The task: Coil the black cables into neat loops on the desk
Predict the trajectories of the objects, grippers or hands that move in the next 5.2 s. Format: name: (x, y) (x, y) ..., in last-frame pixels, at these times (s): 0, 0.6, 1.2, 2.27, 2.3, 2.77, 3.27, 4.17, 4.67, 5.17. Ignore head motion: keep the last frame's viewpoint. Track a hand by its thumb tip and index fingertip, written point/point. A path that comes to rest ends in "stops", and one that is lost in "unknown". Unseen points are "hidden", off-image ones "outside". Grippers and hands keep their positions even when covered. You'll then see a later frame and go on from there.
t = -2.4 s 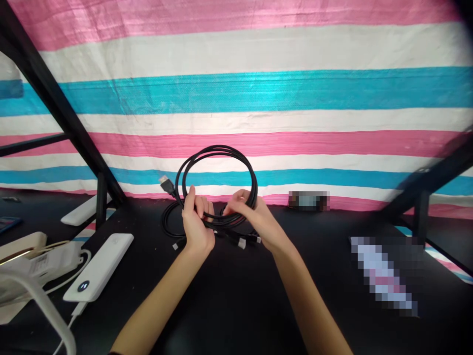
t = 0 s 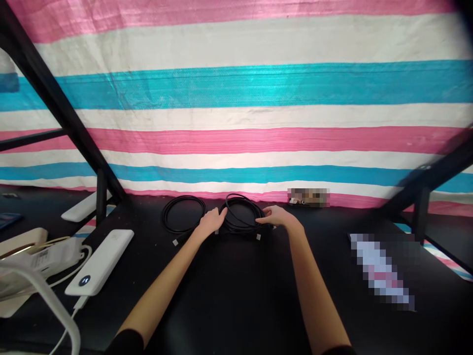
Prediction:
black HDMI cable: (242, 214) (241, 214) (241, 215) (240, 211) (240, 211) (240, 210) (241, 208) (247, 196) (268, 180) (267, 175)
left hand: (226, 208)/(222, 218) (224, 216)/(222, 212) (224, 214)/(221, 209) (222, 209)/(222, 198) (223, 208)/(222, 199) (233, 198)/(231, 198) (223, 181)/(225, 200) (237, 193)/(236, 205) (226, 202)/(232, 190) (228, 197)/(248, 188)
right hand: (256, 220)/(262, 210) (255, 219)/(256, 210) (255, 216)/(253, 210) (251, 196)/(250, 195) (251, 195)/(250, 193) (253, 189)/(248, 189) unknown

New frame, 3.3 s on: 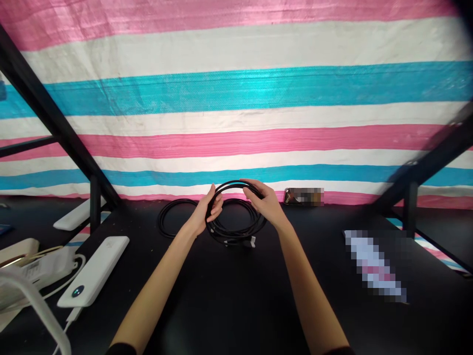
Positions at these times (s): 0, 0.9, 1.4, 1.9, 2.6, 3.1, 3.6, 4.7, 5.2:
black HDMI cable: (236, 210) (241, 197) (260, 181) (260, 177) (232, 201) (239, 212) (237, 214) stops
left hand: (217, 184)/(219, 203) (231, 195)/(230, 207) (220, 204)/(226, 192) (221, 200)/(242, 190) (220, 200)/(213, 218) (246, 220)/(252, 226) unknown

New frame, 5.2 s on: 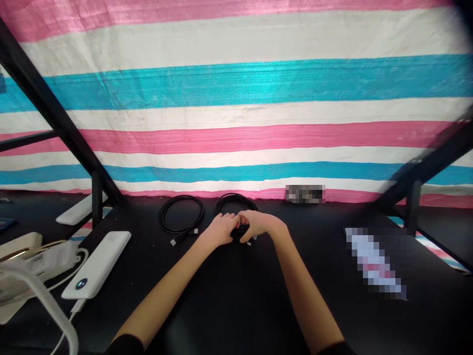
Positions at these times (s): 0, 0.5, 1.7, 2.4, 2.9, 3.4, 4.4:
black HDMI cable: (236, 213) (237, 211) (237, 213) (240, 213) (241, 214) (240, 214) (246, 216)
black HDMI cable: (182, 215) (182, 215) (182, 215) (182, 215) (182, 215) (182, 215) (179, 199)
left hand: (232, 239)/(239, 229) (230, 230)/(238, 227) (223, 206)/(218, 199) (222, 213)/(218, 211) (223, 213)/(220, 205) (223, 209)/(217, 205) (192, 191)/(191, 188)

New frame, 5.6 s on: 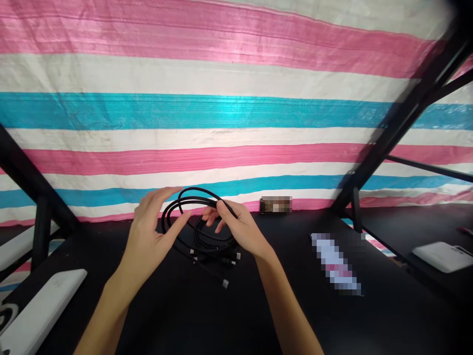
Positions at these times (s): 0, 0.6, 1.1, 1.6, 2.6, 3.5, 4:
left hand: (186, 212)/(184, 192) (175, 203)/(179, 202) (168, 198)/(172, 196) (165, 197)/(170, 196) (164, 196)/(167, 195) (167, 198)/(172, 205) (170, 201)/(173, 221)
right hand: (216, 200)/(202, 216) (228, 192)/(212, 203) (235, 187)/(220, 202) (233, 190)/(219, 205) (220, 199)/(214, 211) (228, 193)/(213, 199) (235, 190)/(217, 196)

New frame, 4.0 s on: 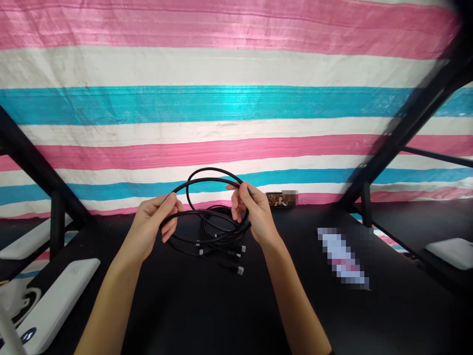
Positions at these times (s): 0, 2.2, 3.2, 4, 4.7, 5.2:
black HDMI cable: (207, 208) (231, 219) (194, 231) (240, 173) (244, 172) (245, 197)
left hand: (176, 194)/(179, 214) (158, 238)/(154, 230) (186, 211)/(175, 215) (203, 206)/(189, 196) (225, 235)/(232, 221) (205, 206)/(200, 199)

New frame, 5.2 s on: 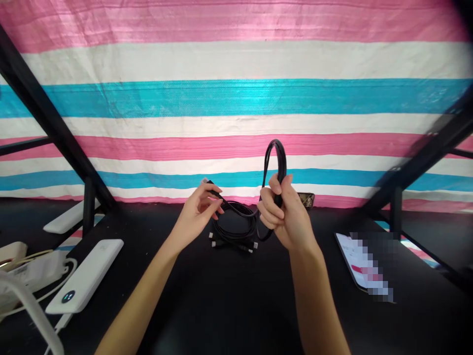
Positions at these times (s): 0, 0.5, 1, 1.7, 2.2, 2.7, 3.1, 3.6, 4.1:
black HDMI cable: (266, 191) (241, 193) (233, 200) (234, 192) (236, 183) (212, 196) (193, 203) (216, 222) (236, 187)
left hand: (224, 199)/(219, 191) (226, 209)/(234, 201) (225, 207)/(234, 203) (202, 186)/(192, 177) (204, 185)/(194, 179) (176, 176)/(180, 172) (155, 183)/(162, 179) (201, 197)/(198, 195) (186, 179)/(184, 176)
right hand: (285, 170)/(276, 194) (229, 213)/(241, 196) (244, 194)/(248, 197) (269, 184)/(272, 184) (264, 181)/(270, 180) (250, 190)/(245, 186) (242, 193)/(237, 197) (242, 192)/(236, 195) (298, 170)/(282, 171)

